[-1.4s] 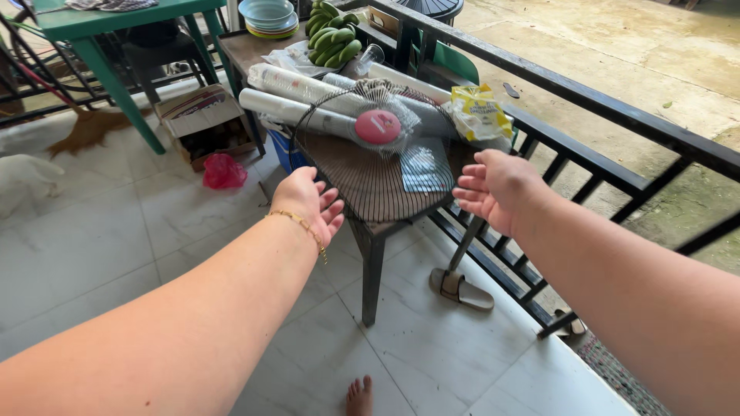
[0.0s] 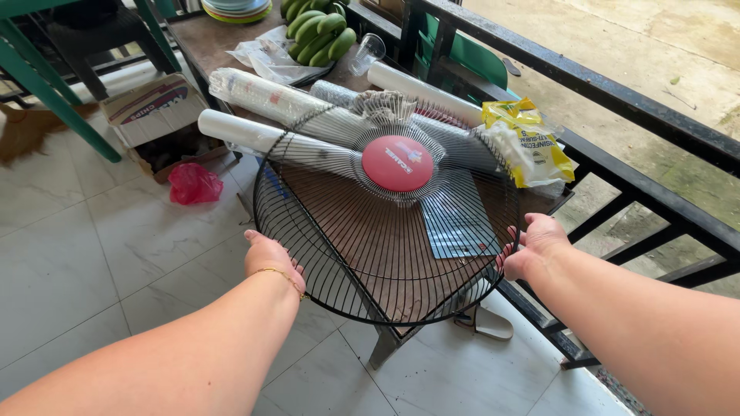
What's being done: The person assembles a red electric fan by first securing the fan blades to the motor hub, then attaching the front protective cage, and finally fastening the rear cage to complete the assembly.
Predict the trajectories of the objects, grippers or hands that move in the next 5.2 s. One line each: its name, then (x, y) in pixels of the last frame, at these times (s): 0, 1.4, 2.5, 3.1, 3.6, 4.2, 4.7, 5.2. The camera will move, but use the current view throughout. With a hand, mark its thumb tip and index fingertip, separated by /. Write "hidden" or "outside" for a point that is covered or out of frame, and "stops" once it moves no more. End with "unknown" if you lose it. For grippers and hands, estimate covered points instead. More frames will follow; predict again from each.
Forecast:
black wire front fan cage with red badge: (395, 169) outside hidden hidden hidden hidden hidden outside
left hand: (245, 234)/(282, 244) outside unknown
right hand: (530, 213)/(516, 222) (454, 355)/(442, 388) unknown

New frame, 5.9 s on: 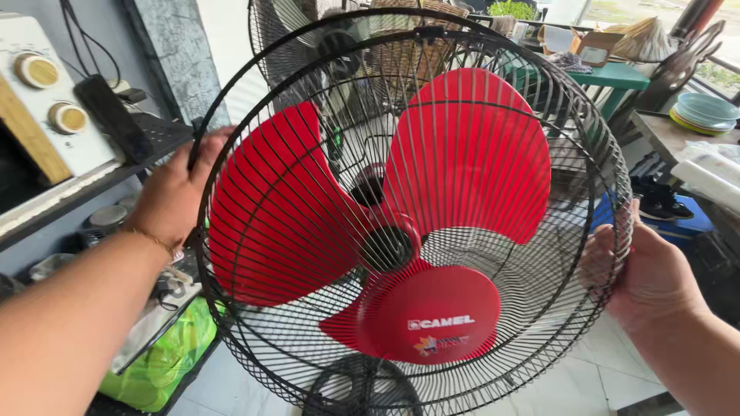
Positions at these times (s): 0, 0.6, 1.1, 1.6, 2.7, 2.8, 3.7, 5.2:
black wire front fan cage with red badge: (435, 310) (415, 306) (401, 356) (414, 340) (384, 367) (390, 367) (385, 345) (375, 337)
standing fan with red blades: (385, 248) (369, 264) (366, 258) (360, 267) (366, 268) (370, 267) (366, 277) (370, 271)
left hand: (214, 143)/(227, 139) (194, 229)/(211, 212) (205, 174)/(228, 175) (202, 221)/(211, 211) (223, 212)/(247, 200) (225, 213)/(245, 193) (172, 157)/(203, 143) (186, 177)/(185, 136)
right hand: (634, 204)/(613, 237) (645, 216)/(629, 256) (628, 241)/(630, 255) (672, 266)/(669, 294) (701, 322)/(658, 324) (705, 326)/(671, 327) (679, 340)/(641, 342) (651, 293)/(642, 305)

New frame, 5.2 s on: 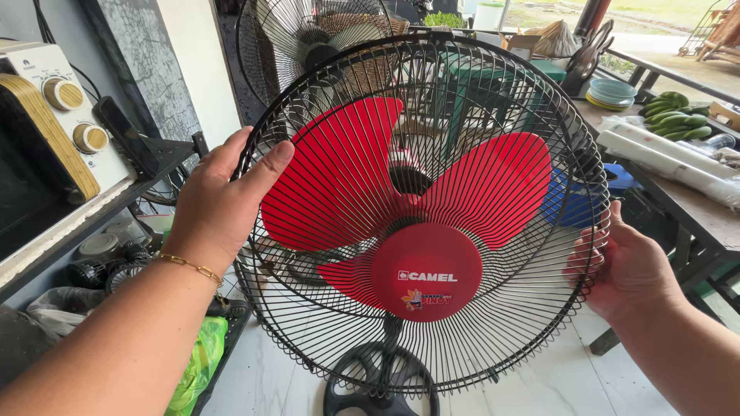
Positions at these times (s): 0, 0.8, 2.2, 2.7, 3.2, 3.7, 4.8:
black wire front fan cage with red badge: (425, 269) (425, 282) (401, 283) stops
standing fan with red blades: (407, 225) (408, 231) (398, 243) stops
left hand: (288, 148)/(247, 128) (287, 165)/(248, 139) (277, 190)/(233, 144) (279, 189)/(236, 144) (277, 189)/(235, 145) (231, 195)/(214, 188) (225, 222)/(222, 214)
right hand: (609, 208)/(604, 217) (607, 222)/(597, 233) (590, 224)/(563, 240) (581, 225)/(562, 237) (577, 227)/(561, 230) (575, 234)/(564, 240) (558, 249)/(558, 247)

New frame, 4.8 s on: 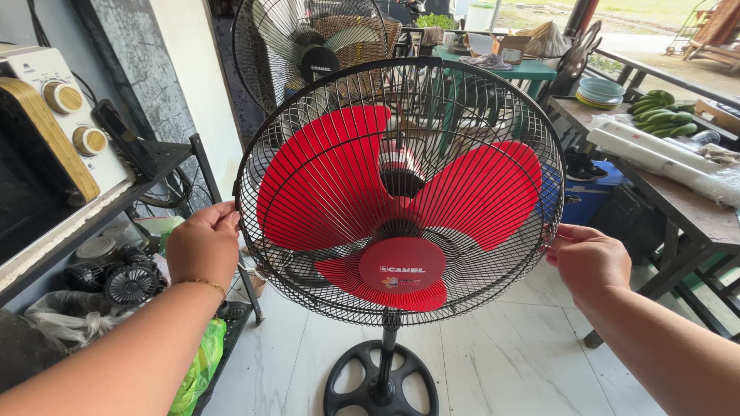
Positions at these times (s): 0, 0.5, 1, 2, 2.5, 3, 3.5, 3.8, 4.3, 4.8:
black wire front fan cage with red badge: (402, 263) (407, 267) (400, 267) (428, 261) (410, 259) (435, 248) (470, 238) (472, 241) (471, 238) (460, 240)
standing fan with red blades: (398, 230) (403, 232) (402, 230) (437, 227) (421, 226) (443, 215) (474, 209) (475, 212) (474, 209) (466, 212)
left hand: (234, 213)/(232, 206) (234, 214)/(233, 199) (414, 61)/(413, 41) (563, 151)/(560, 149) (556, 147)/(552, 147) (555, 167)/(536, 147) (546, 159)/(525, 148) (551, 160)/(536, 146) (567, 163)/(560, 158) (564, 160)/(555, 158)
right hand: (546, 233)/(546, 231) (554, 239)/(551, 232) (553, 243)/(545, 235) (550, 235)/(540, 232) (547, 237)/(544, 237) (543, 235)/(535, 234) (547, 229)/(537, 226) (543, 229)/(536, 226) (541, 230)/(536, 230) (555, 207)/(522, 214)

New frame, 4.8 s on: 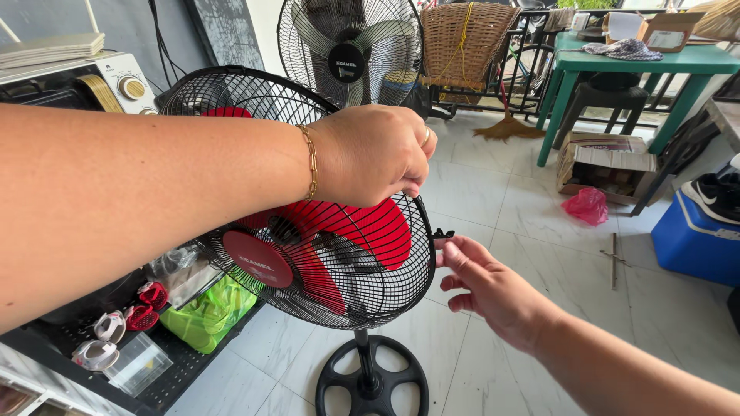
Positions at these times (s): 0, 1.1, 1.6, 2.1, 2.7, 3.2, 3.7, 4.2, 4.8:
black wire front fan cage with red badge: (258, 259) (258, 257) (258, 260) (262, 263) (257, 260) (262, 261) (262, 266) (268, 268) (279, 268)
left hand: (412, 194)/(405, 190) (414, 192)/(407, 187) (416, 194)/(413, 189) (420, 192)/(416, 190) (292, 64)/(287, 39) (126, 134)/(136, 158) (137, 137)/(149, 155) (139, 153)/(148, 163) (135, 159)/(158, 161)
right hand: (451, 249)/(430, 249) (436, 217)/(418, 242) (439, 216)/(421, 250) (437, 215)/(430, 255) (437, 261)/(442, 255) (439, 268)/(449, 278) (438, 266)/(444, 273) (441, 260)/(445, 265) (471, 270)/(454, 257)

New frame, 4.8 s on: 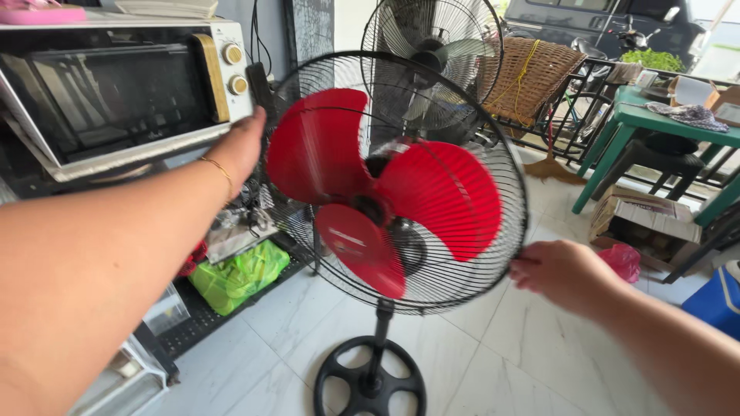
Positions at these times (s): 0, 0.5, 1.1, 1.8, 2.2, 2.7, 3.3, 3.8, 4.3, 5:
black wire front fan cage with red badge: (349, 237) (358, 239) (341, 237) (333, 233) (319, 224) (300, 215) (282, 203) (283, 205) (283, 207) (300, 213)
standing fan with red blades: (369, 210) (369, 212) (350, 207) (339, 201) (325, 196) (307, 188) (290, 179) (291, 182) (291, 183) (308, 188)
left hand: (258, 109)/(265, 118) (262, 132)/(278, 126) (256, 150)/(266, 145) (278, 149)/(286, 151) (278, 148)/(284, 153) (277, 148)/(289, 149) (270, 127)/(282, 131) (272, 127)/(277, 131) (270, 139)/(275, 139) (279, 141)/(290, 145)
right hand: (524, 283)/(507, 268) (533, 128)/(518, 111) (260, 86)/(244, 74) (262, 78)/(260, 70) (266, 112)/(269, 107) (272, 107)/(272, 104) (269, 105)/(270, 103) (268, 106)/(271, 106) (263, 107)/(264, 110) (267, 114)/(267, 117)

